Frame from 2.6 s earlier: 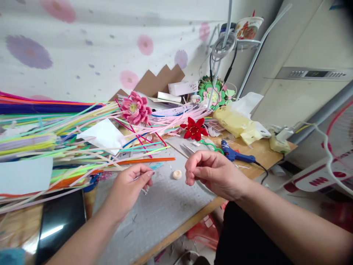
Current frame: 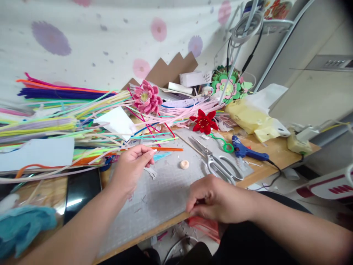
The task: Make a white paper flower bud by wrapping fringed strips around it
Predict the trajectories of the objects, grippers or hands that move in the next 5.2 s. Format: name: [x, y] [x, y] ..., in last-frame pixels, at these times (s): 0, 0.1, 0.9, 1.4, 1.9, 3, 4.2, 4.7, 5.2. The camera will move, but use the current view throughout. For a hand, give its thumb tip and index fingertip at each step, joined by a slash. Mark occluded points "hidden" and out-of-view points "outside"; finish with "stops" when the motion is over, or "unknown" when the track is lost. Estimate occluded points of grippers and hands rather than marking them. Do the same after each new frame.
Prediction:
blue hot glue gun: [244, 151] [244, 151] [244, 151] [244, 151] [244, 151] [244, 151] [244, 151] [245, 147] [212, 161]
white paper flower bud on thin stem: [154, 151] [153, 150] [148, 155] [150, 155] [172, 172] [167, 163] [164, 158] [162, 155] [160, 155]
white fringed paper strip: hidden hidden hidden [161, 170] [176, 171] [164, 169] [169, 154] [167, 152] [164, 152]
left hand: [155, 151]/[154, 154] [155, 151]/[154, 154] [150, 155]/[150, 159] [150, 156]/[150, 160] [173, 171]/[172, 177] [167, 163]/[168, 168] [166, 157]/[165, 162] [163, 155]/[163, 160] [160, 157]/[163, 161]
right hand: [194, 219]/[189, 220] [186, 198]/[187, 202] [159, 170]/[159, 175] [169, 167]/[170, 169] [177, 169]/[180, 166] [166, 160]/[170, 162] [239, 159]/[233, 156] [251, 153]/[246, 144] [200, 172]/[197, 169]

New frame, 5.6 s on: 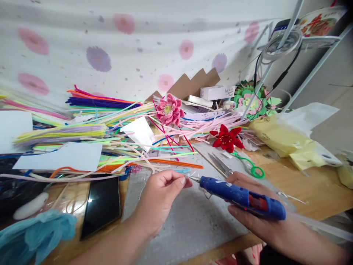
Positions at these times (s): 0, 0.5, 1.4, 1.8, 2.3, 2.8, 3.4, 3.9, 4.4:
blue hot glue gun: [242, 197] [241, 197] [243, 197] [245, 198] [244, 198] [281, 169] [306, 163] [306, 165] [315, 167]
right hand: [229, 202]/[231, 209] [230, 200]/[232, 208] [231, 202]/[231, 208] [232, 200]/[235, 209] [233, 203]/[234, 210] [260, 177]/[259, 173] [292, 162]/[289, 164] [297, 165]/[295, 165] [314, 164]/[321, 160]

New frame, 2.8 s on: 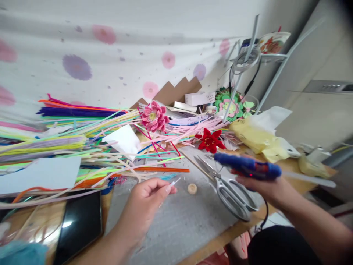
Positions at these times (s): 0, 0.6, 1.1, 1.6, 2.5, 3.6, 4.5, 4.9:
blue hot glue gun: [248, 167] [275, 159] [275, 160] [280, 162] [265, 164] stops
white fringed paper strip: [177, 180] [178, 179] [179, 179] [179, 179] [178, 179] [174, 178] [175, 189] [176, 189]
white fringed paper strip: hidden hidden hidden hidden hidden [186, 185] [176, 190] [179, 186]
left hand: [172, 184]/[175, 190] [173, 183]/[173, 187] [173, 183]/[174, 187] [174, 184]/[173, 187] [173, 182]/[174, 187] [172, 181]/[174, 186] [173, 190]/[173, 199] [173, 189]/[173, 199]
right hand: [236, 176]/[235, 172] [265, 158]/[264, 161] [269, 161]/[268, 161] [280, 159]/[286, 155] [226, 138]/[225, 134] [184, 174]/[190, 176] [175, 201]/[178, 183] [175, 202]/[176, 186]

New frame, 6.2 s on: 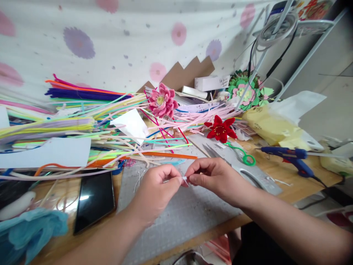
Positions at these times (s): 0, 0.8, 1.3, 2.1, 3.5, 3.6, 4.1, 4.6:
white paper flower bud on thin stem: [184, 178] [182, 175] [184, 178] [182, 175] [179, 170] [179, 170] [182, 168] [184, 173]
white fringed paper strip: [186, 182] [184, 175] [187, 179] [187, 178] hidden hidden [183, 169] hidden
left hand: [181, 178]/[181, 186] [179, 176]/[181, 184] [181, 178]/[183, 187] [182, 174]/[180, 184] [182, 170]/[182, 175] [181, 169]/[182, 174] [181, 169]/[185, 176] [181, 173]/[184, 179]
right hand: [188, 179]/[186, 181] [183, 181]/[184, 180] [191, 172]/[189, 181] [185, 185]/[182, 179] [185, 178]/[176, 172] [186, 178]/[176, 172] [190, 169]/[184, 172] [186, 173]/[185, 174]

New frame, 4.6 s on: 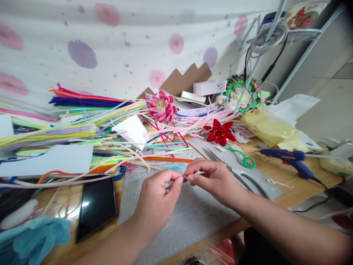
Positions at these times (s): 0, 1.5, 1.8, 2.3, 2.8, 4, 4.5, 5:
left hand: [181, 178]/[185, 184] [184, 184]/[191, 188] [184, 180]/[187, 188] [181, 179]/[185, 187] [183, 181]/[188, 187] stops
right hand: [187, 178]/[185, 178] [193, 180]/[190, 187] [192, 178]/[188, 186] [189, 178]/[186, 184] [190, 178]/[188, 185] [190, 178]/[189, 185] [189, 179]/[186, 183] [191, 180]/[193, 185]

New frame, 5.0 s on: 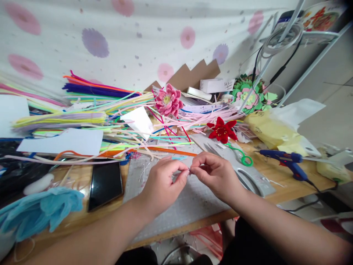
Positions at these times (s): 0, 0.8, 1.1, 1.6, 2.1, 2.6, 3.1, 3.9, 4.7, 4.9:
blue hot glue gun: [283, 158] [283, 158] [283, 158] [283, 158] [283, 158] [293, 153] [232, 179] [222, 186] stops
white paper flower bud on thin stem: [189, 171] [189, 172] [189, 171] [189, 172] [184, 167] [183, 168] [179, 164] [180, 165] stops
left hand: [186, 171]/[189, 177] [185, 172]/[186, 181] [185, 172]/[187, 179] [186, 172]/[187, 180] [182, 167]/[182, 173] [183, 166]/[180, 172] [176, 164]/[178, 172] [177, 166]/[180, 173] stops
right hand: [192, 169]/[194, 173] [187, 174]/[191, 176] [189, 172]/[191, 175] [191, 172]/[190, 175] [274, 164]/[277, 173] [289, 157]/[292, 162] [219, 187]/[220, 189] [218, 191]/[217, 192] [218, 190]/[220, 193] [217, 187]/[221, 193]

